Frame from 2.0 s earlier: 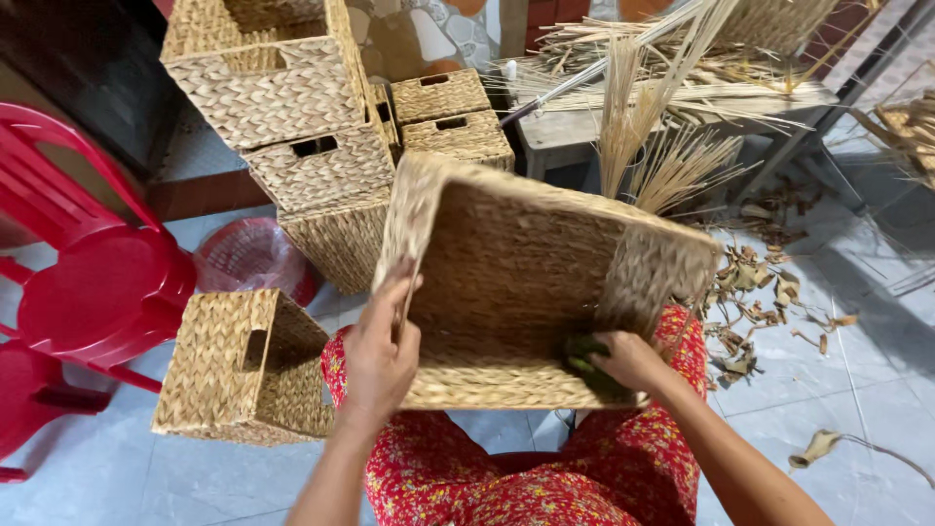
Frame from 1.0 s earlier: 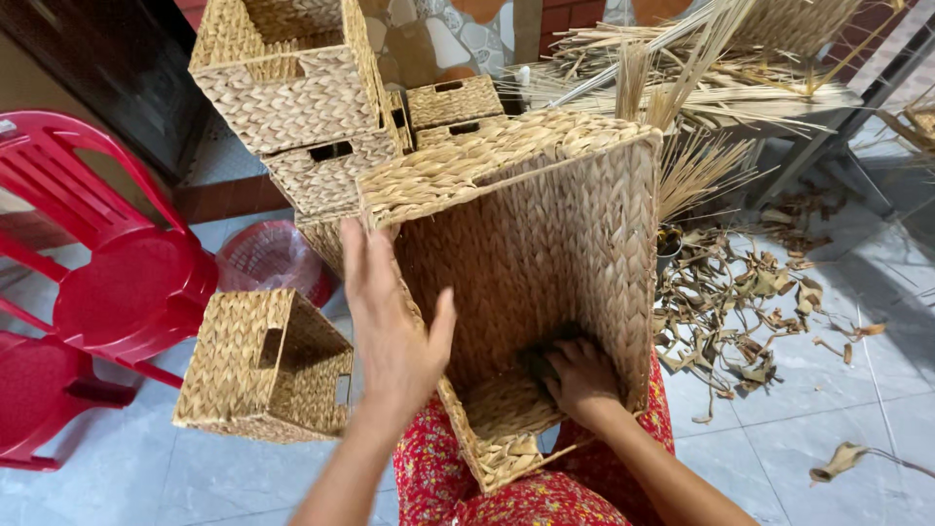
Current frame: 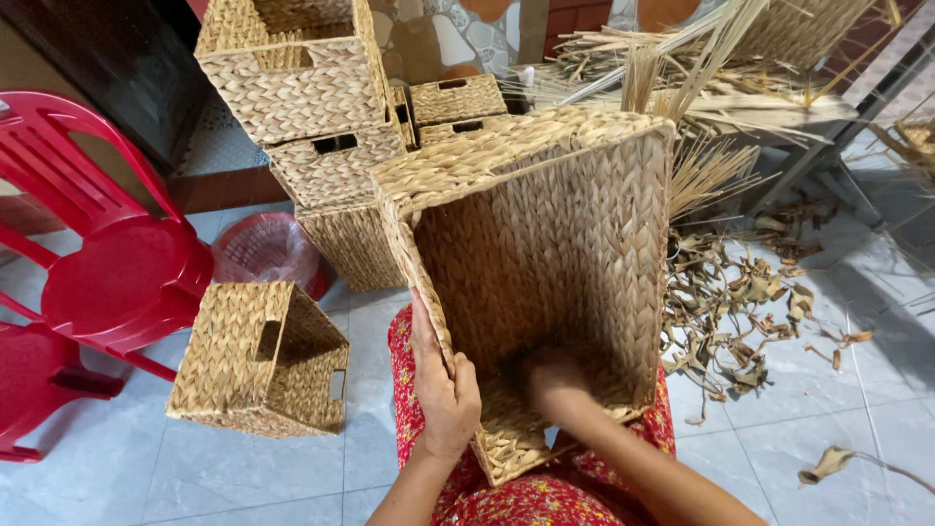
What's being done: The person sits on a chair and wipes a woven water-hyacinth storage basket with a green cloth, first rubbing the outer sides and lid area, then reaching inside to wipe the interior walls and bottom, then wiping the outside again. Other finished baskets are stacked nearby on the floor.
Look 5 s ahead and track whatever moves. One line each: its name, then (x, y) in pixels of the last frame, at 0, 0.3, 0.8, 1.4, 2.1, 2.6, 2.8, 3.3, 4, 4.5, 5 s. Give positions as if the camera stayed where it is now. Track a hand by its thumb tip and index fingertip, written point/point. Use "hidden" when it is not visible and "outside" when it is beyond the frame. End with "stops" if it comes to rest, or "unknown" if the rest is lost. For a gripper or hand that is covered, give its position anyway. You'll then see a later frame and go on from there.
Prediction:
green cloth: (526, 367) (491, 391) (524, 373) (554, 355) (566, 352) (489, 406) (561, 348) (481, 402) (485, 418) (550, 369) (563, 346)
left hand: (454, 359)/(417, 300) (448, 361)/(407, 302) (452, 361)/(412, 304) (450, 363)/(412, 308) (454, 366)/(414, 313) (444, 364)/(406, 311) (450, 363)/(409, 308) (445, 364)/(407, 311) (448, 366)/(407, 312) (453, 363)/(413, 308) (453, 370)/(408, 316)
right hand: (532, 389)/(530, 379) (500, 401)/(498, 386) (526, 396)/(524, 384) (561, 378)/(554, 361) (575, 358)/(569, 344) (504, 411)/(498, 395) (562, 357)/(557, 337) (493, 413)/(484, 399) (492, 426)/(491, 410) (552, 389)/(547, 377) (569, 355)/(562, 344)

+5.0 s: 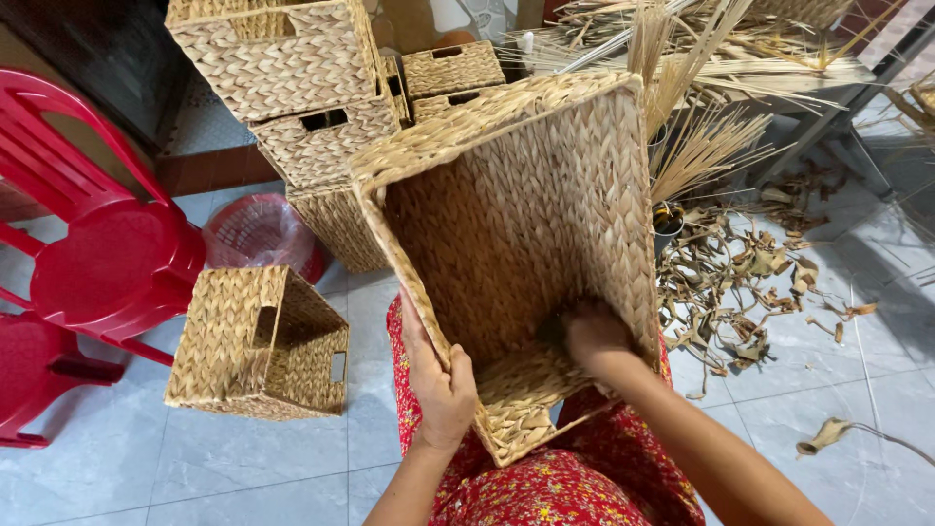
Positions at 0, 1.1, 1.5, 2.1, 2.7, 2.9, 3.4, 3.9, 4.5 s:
large woven water-hyacinth basket: (514, 251) (519, 275) (560, 320) (569, 307) (586, 306) (578, 305) (580, 309) (566, 311) (571, 311)
green cloth: (564, 324) (514, 323) (485, 365) (470, 385) (577, 346) (474, 391) (622, 334) (486, 387) (622, 345)
left hand: (452, 352)/(405, 298) (439, 267)/(506, 206) (501, 304)/(551, 259) (432, 330)/(387, 284) (434, 335)/(398, 286) (426, 334)/(390, 287) (431, 339)/(393, 292) (418, 336)/(383, 290) (426, 341)/(389, 293)
right hand: (571, 333)/(563, 322) (526, 324)/(521, 302) (486, 393)/(483, 367) (477, 408)/(474, 377) (583, 352)/(587, 336) (484, 398)/(487, 383) (628, 343)/(628, 319) (490, 395)/(484, 390) (630, 353)/(632, 332)

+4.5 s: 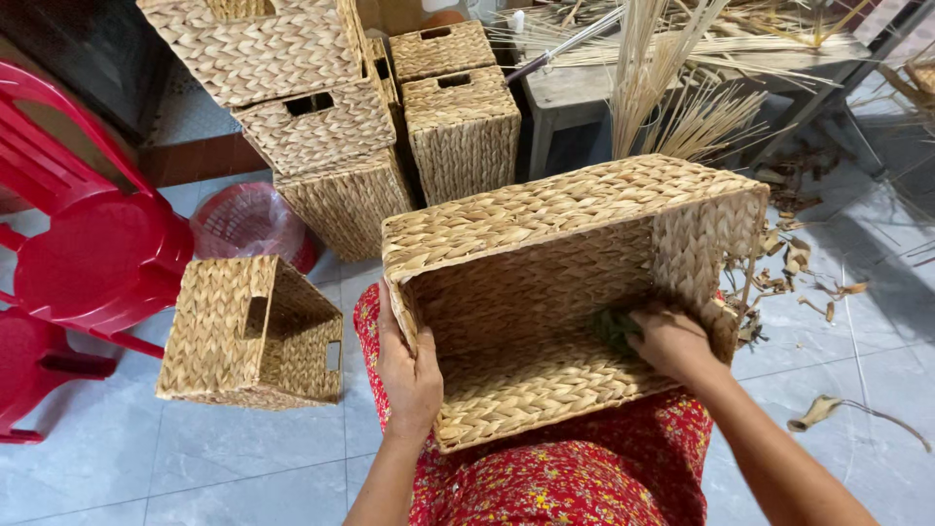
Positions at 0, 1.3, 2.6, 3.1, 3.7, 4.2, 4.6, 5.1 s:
large woven water-hyacinth basket: (567, 297) (550, 297) (547, 294) (560, 293) (559, 294) (559, 291) (567, 292) (574, 294)
green cloth: (617, 329) (441, 403) (487, 380) (553, 334) (574, 333) (485, 368) (535, 352) (530, 350)
left hand: (421, 331)/(381, 283) (399, 348)/(356, 307) (405, 332)/(364, 290) (417, 323)/(377, 275) (421, 330)/(378, 283) (416, 322)/(376, 276) (422, 330)/(382, 286) (431, 326)/(392, 276)
right hand: (625, 337)/(626, 316) (449, 410)/(462, 404) (494, 391)/(490, 368) (553, 346)/(557, 334) (592, 341)/(585, 318) (482, 373)/(490, 363) (549, 361)/(543, 335) (529, 361)/(533, 351)

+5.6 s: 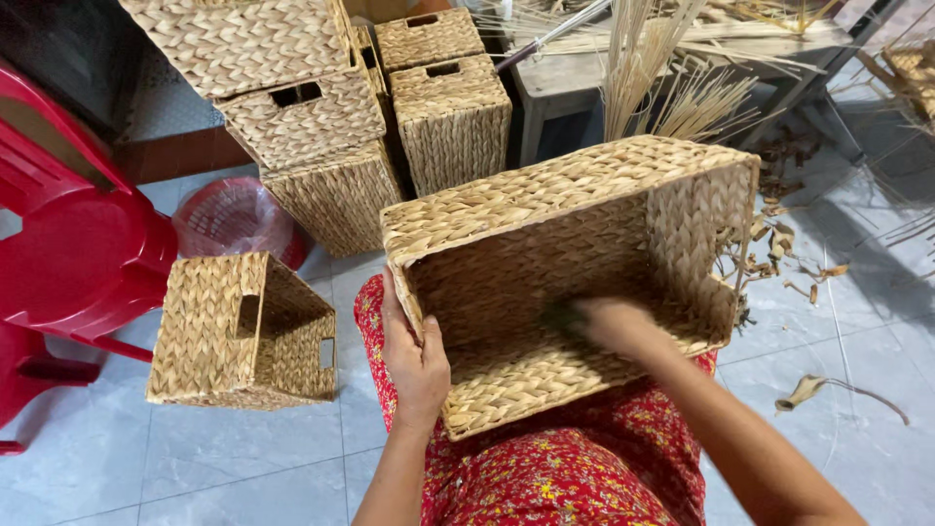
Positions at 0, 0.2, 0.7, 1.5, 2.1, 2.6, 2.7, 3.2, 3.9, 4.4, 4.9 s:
large woven water-hyacinth basket: (570, 278) (575, 278) (559, 278) (558, 280) (557, 279) (475, 245) (459, 236) (464, 256) (470, 264) (470, 264) (505, 252)
green cloth: (565, 319) (610, 305) (455, 373) (456, 374) (607, 305) (542, 313) (520, 316) (475, 345) (452, 363) (451, 372) (466, 373)
left hand: (428, 320)/(386, 271) (432, 316)/(392, 267) (412, 325)/(373, 276) (415, 325)/(374, 277) (424, 354)/(391, 315) (368, 258)/(379, 175) (358, 222)/(400, 133) (381, 192)/(436, 111) (402, 168)/(453, 87) (333, 235)/(258, 173) (366, 238)/(346, 181)
right hand: (574, 325)/(576, 308) (617, 309)/(625, 294) (459, 386)/(460, 366) (462, 380)/(469, 370) (612, 312)/(621, 288) (550, 318)/(553, 304) (533, 321)/(536, 307) (477, 373)/(477, 351) (452, 387)/(462, 367) (454, 391)/(455, 367) (467, 389)/(466, 359)

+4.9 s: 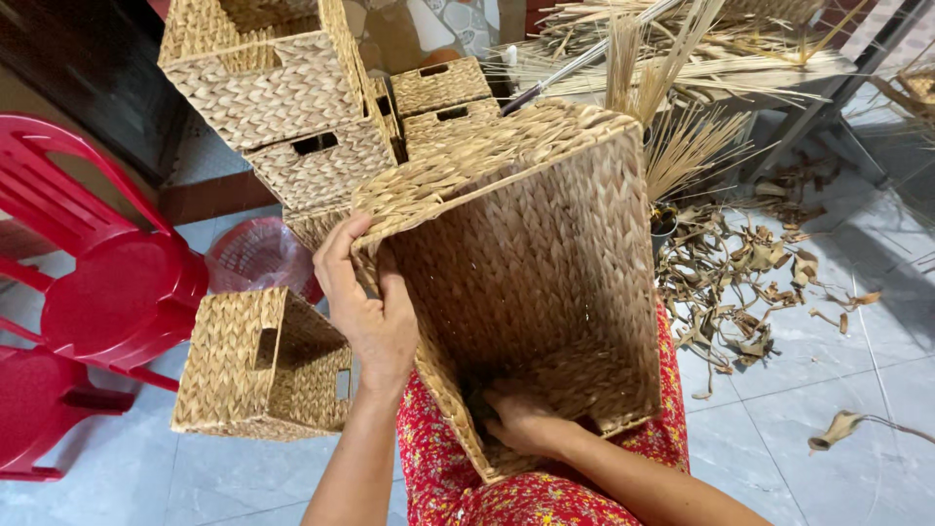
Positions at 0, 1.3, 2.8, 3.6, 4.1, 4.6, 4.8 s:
green cloth: (482, 405) (561, 346) (545, 356) (545, 356) (569, 341) (504, 401) (570, 345)
left hand: (381, 273)/(363, 222) (378, 262)/(353, 214) (381, 264)/(351, 216) (380, 263)/(349, 216) (379, 266)/(348, 220) stops
right hand: (484, 421)/(482, 391) (566, 361)/(559, 351) (561, 381)/(554, 362) (545, 380)/(540, 367) (579, 336)/(575, 328) (518, 413)/(505, 387) (584, 347)/(575, 336)

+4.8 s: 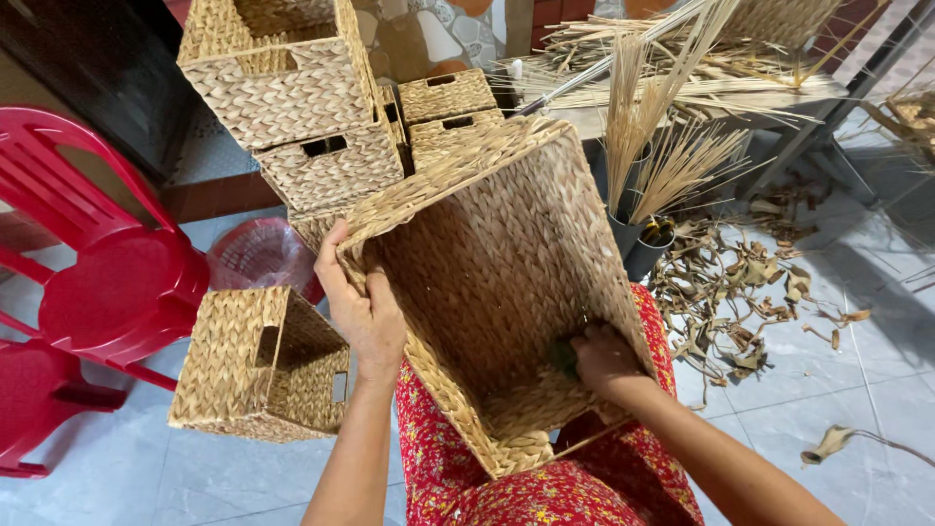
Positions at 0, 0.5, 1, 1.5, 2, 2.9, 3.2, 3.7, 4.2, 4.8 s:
large woven water-hyacinth basket: (500, 289) (499, 289) (505, 285) (495, 294) (567, 329) (579, 350) (586, 350) (584, 345) (591, 345) (579, 346)
green cloth: (565, 355) (491, 410) (564, 362) (562, 350) (632, 273) (553, 291) (608, 284) (470, 306) (635, 279) (504, 324)
left hand: (375, 272)/(343, 227) (368, 273)/(337, 226) (395, 200)/(417, 140) (428, 180)/(465, 127) (407, 306)/(378, 245) (422, 342)/(408, 294) (432, 344)/(418, 289) (427, 342)/(413, 292) (437, 340)/(424, 289) (425, 341)/(405, 293)
right hand: (579, 357)/(571, 346) (508, 426)/(507, 416) (575, 375)/(564, 355) (575, 358)/(563, 339) (649, 282)/(633, 252) (581, 309)/(552, 281) (596, 307)/(591, 264) (499, 340)/(469, 302) (627, 320)/(611, 286) (526, 360)/(496, 340)

